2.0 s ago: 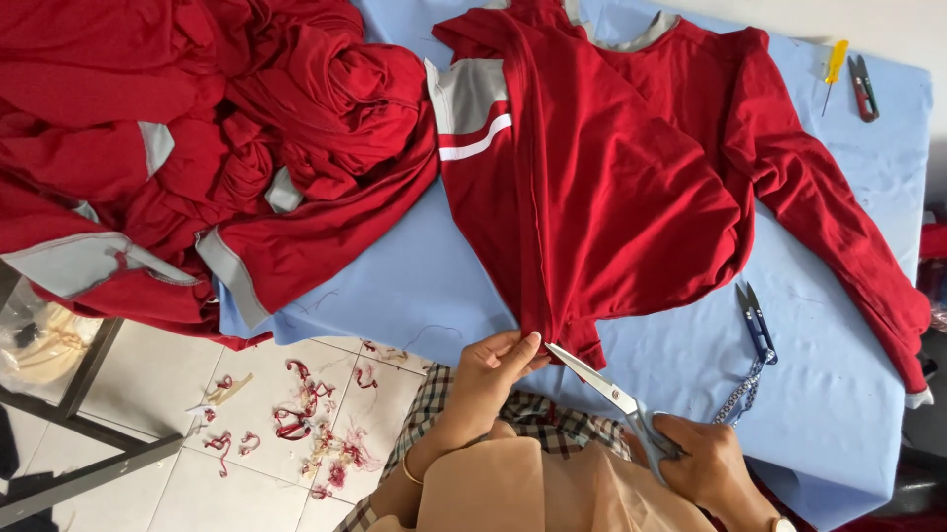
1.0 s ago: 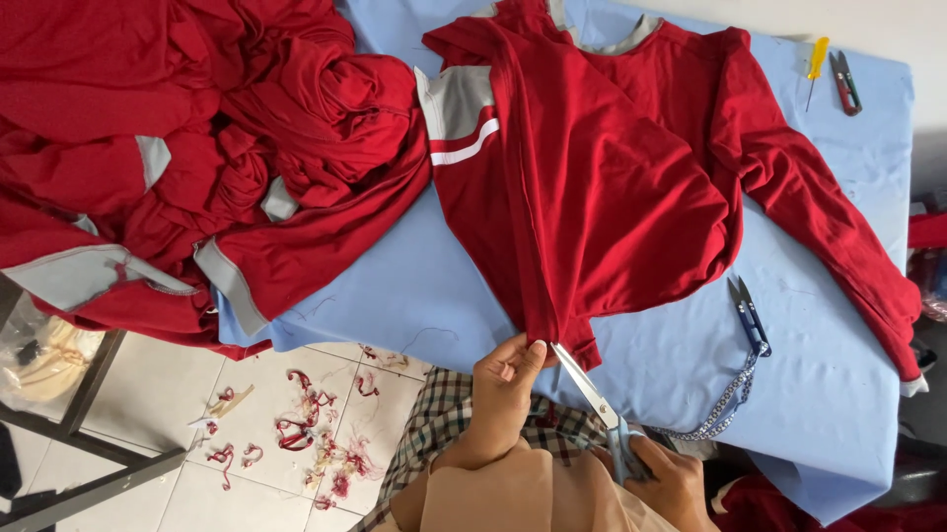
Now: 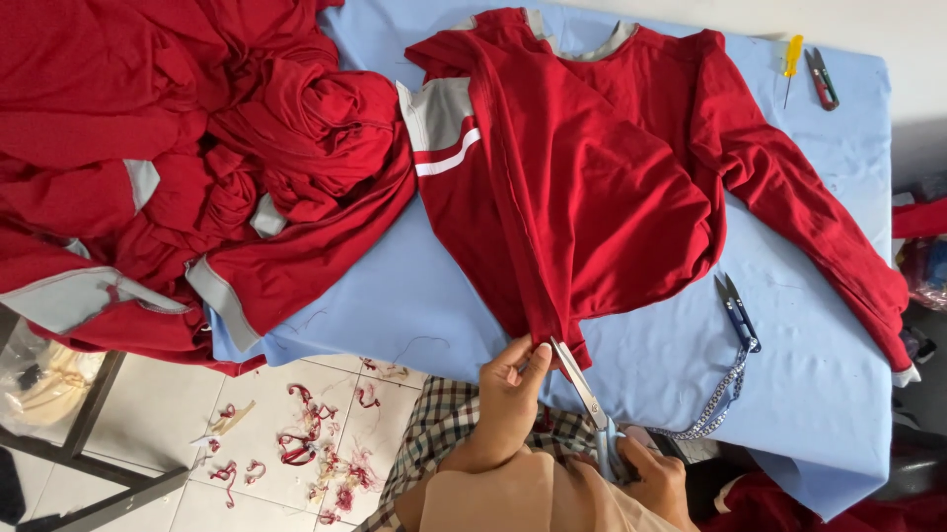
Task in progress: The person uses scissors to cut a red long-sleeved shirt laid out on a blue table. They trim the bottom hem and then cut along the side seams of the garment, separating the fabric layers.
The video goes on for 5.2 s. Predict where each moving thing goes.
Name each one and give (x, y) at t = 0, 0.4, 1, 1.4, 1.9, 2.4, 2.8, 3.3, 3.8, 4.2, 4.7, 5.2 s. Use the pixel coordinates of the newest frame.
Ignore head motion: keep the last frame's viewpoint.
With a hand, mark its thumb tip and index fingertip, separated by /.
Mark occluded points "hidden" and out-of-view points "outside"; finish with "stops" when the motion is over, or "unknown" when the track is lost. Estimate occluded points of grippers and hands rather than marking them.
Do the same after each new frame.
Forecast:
large scissors with blue-grey handles: (596, 412) (595, 406) (589, 401) (589, 395) (584, 393) (585, 390) (587, 386) (579, 383) (579, 381) stops
left hand: (546, 347)/(558, 334) (551, 350)/(564, 344) (550, 342)/(566, 326) (549, 341)/(564, 339) (548, 333)/(562, 320) (546, 335)/(557, 339) (547, 333)/(557, 342) (543, 324)/(556, 330) (533, 316)/(549, 319) (534, 319)/(548, 325) (535, 322)/(551, 312) (532, 318)/(546, 322)
right hand: (581, 462)/(616, 463) (580, 454)/(619, 471) (571, 450)/(605, 462) (577, 442)/(600, 453) (563, 444)/(605, 457) (566, 439)/(613, 460) (572, 432)/(602, 450) (554, 433)/(599, 451) (563, 425)/(596, 444) (548, 428)/(594, 441) (560, 420)/(605, 441) (550, 425)/(600, 440)

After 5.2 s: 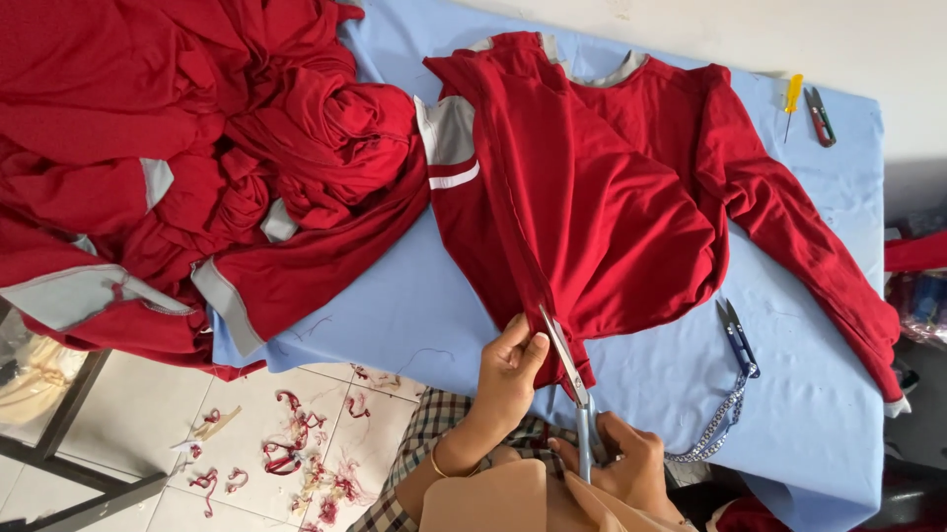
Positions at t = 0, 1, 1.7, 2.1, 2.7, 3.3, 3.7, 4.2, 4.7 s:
large scissors with blue-grey handles: (580, 393) (576, 391) (572, 387) (575, 386) (574, 382) (572, 381) (574, 378) stops
left hand: (544, 333)/(556, 338) (544, 338)/(557, 328) (539, 336)/(553, 318) (529, 319)/(527, 342) (533, 330)/(535, 332) (534, 333)/(540, 295) (529, 329)/(536, 333) (531, 329)/(539, 294) (522, 314)/(534, 327)
right hand: (553, 442)/(604, 458) (550, 438)/(598, 452) (547, 438)/(588, 444) (558, 429)/(601, 449) (556, 424)/(595, 439) (547, 435)/(592, 438) (557, 419)/(596, 434) (549, 432)/(589, 431) (555, 416)/(601, 432)

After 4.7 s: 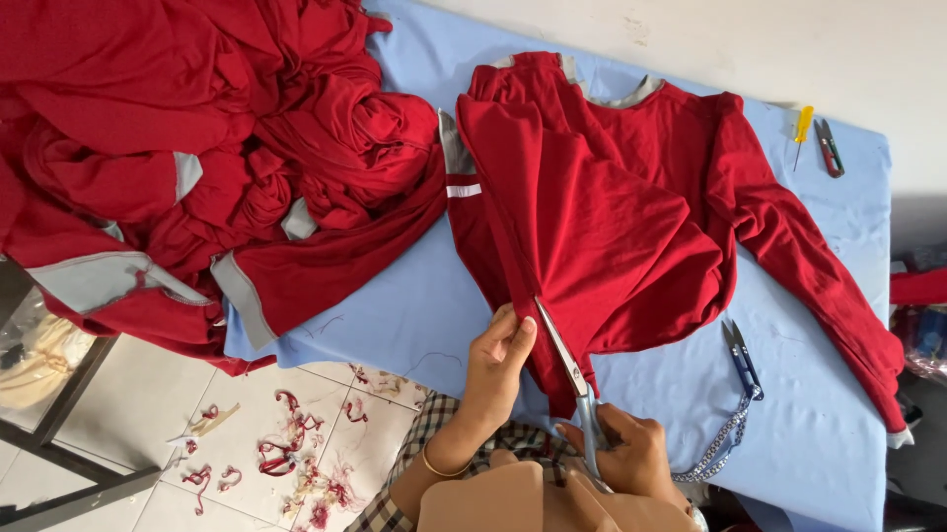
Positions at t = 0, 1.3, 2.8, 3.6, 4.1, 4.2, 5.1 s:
left hand: (534, 324)/(545, 336) (541, 340)/(549, 309) (532, 334)/(533, 345) (526, 338)/(532, 330) (517, 335)/(530, 330) (511, 329)/(508, 346) (508, 329)/(501, 353)
right hand: (560, 428)/(604, 446) (551, 442)/(600, 442) (550, 445)/(592, 438) (548, 446)/(581, 430) (556, 428)/(601, 435) (551, 439)/(598, 439) (551, 447)/(600, 438)

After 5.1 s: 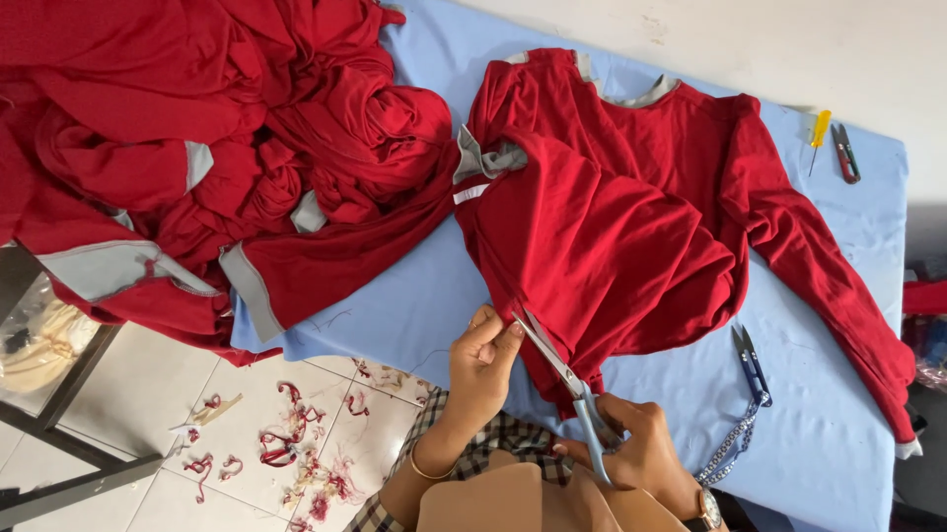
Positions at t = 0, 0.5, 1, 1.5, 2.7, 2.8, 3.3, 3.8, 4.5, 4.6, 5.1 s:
large scissors with blue-grey handles: (576, 387) (571, 376) (566, 380) (569, 374) (556, 382) (555, 381) (559, 376) (557, 385) stops
left hand: (518, 327)/(510, 351) (523, 339)/(531, 329) (515, 335)/(524, 338) (509, 337)/(516, 345) (496, 339)/(505, 342) (502, 346)/(508, 348) (508, 351)/(510, 359) (505, 352)/(517, 328) (492, 338)/(485, 371) (493, 339)/(483, 373) (499, 347)/(472, 385)
right hand: (557, 446)/(607, 439) (558, 427)/(600, 426) (554, 446)/(584, 420) (559, 420)/(588, 420) (548, 448)/(566, 410) (544, 449)/(562, 406) (550, 421)/(576, 412) (544, 449)/(564, 412) (546, 433)/(587, 432) (543, 445)/(584, 432) (546, 435)/(586, 435)

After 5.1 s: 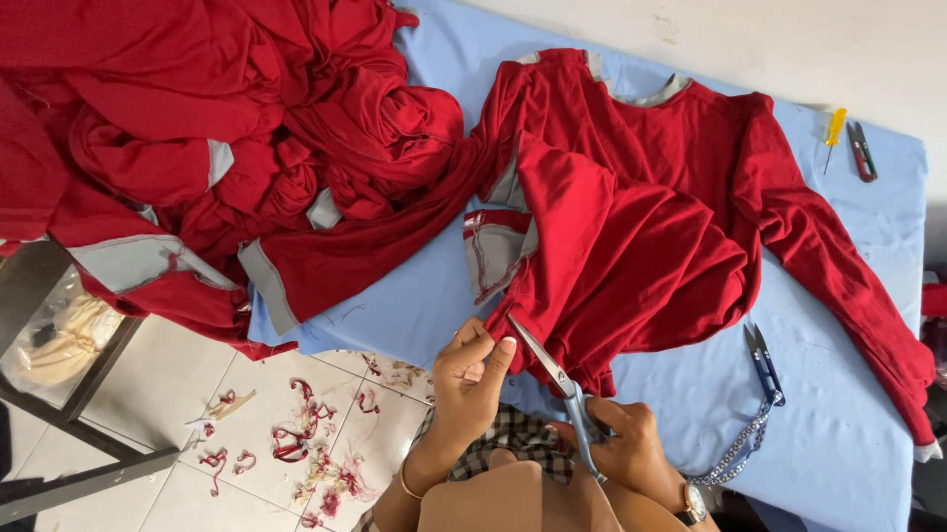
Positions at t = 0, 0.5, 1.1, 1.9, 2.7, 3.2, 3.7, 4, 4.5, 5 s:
large scissors with blue-grey handles: (567, 387) (565, 393) (600, 373) (539, 402) (557, 395) (557, 449) (557, 511) (526, 407) (517, 417) (563, 396)
left hand: (509, 342)/(482, 378) (493, 334)/(482, 379) (485, 329)/(493, 298) (456, 334)/(457, 322) (447, 316)/(450, 312) (427, 320)/(436, 320) (428, 324)/(439, 329) (429, 331)/(438, 333) (433, 335)/(443, 335) (436, 330)/(425, 307)
right hand: (555, 431)/(595, 432) (555, 440)/(590, 440) (596, 442)/(595, 430) (554, 452)/(570, 464) (630, 492)/(580, 487) unknown

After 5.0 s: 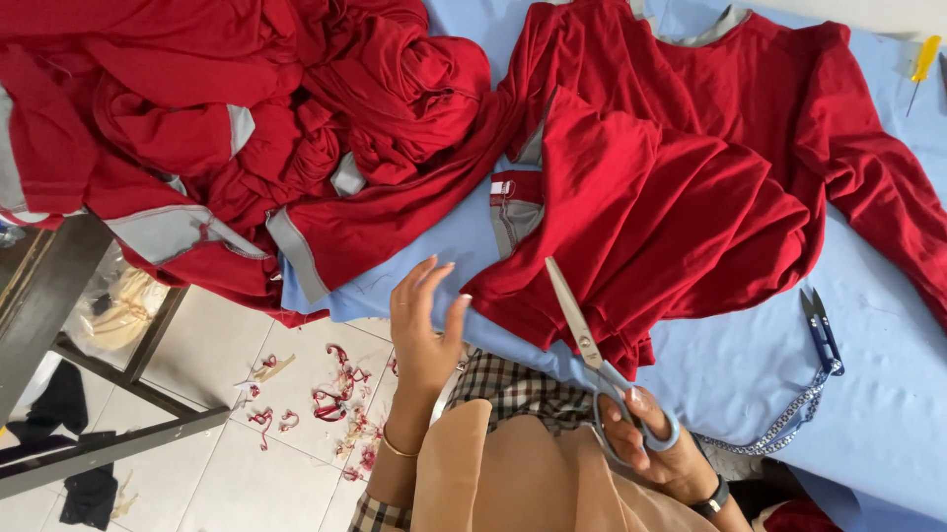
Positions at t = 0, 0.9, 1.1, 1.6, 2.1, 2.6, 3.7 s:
large scissors with blue-grey handles: (595, 361) (562, 362) (544, 370) (540, 373) (564, 400) (562, 402) (562, 390)
left hand: (462, 294)/(451, 270) (438, 305)/(449, 305) (428, 306)/(433, 329) (443, 299)/(433, 298) (478, 315)/(468, 336) (487, 314)/(483, 329) (501, 329)/(501, 333)
right hand: (625, 389)/(617, 418) (599, 406)/(588, 427) (574, 407)/(571, 431) (566, 415)/(570, 432) (613, 452)/(597, 465) (604, 453)/(591, 470) (618, 423)/(591, 458)

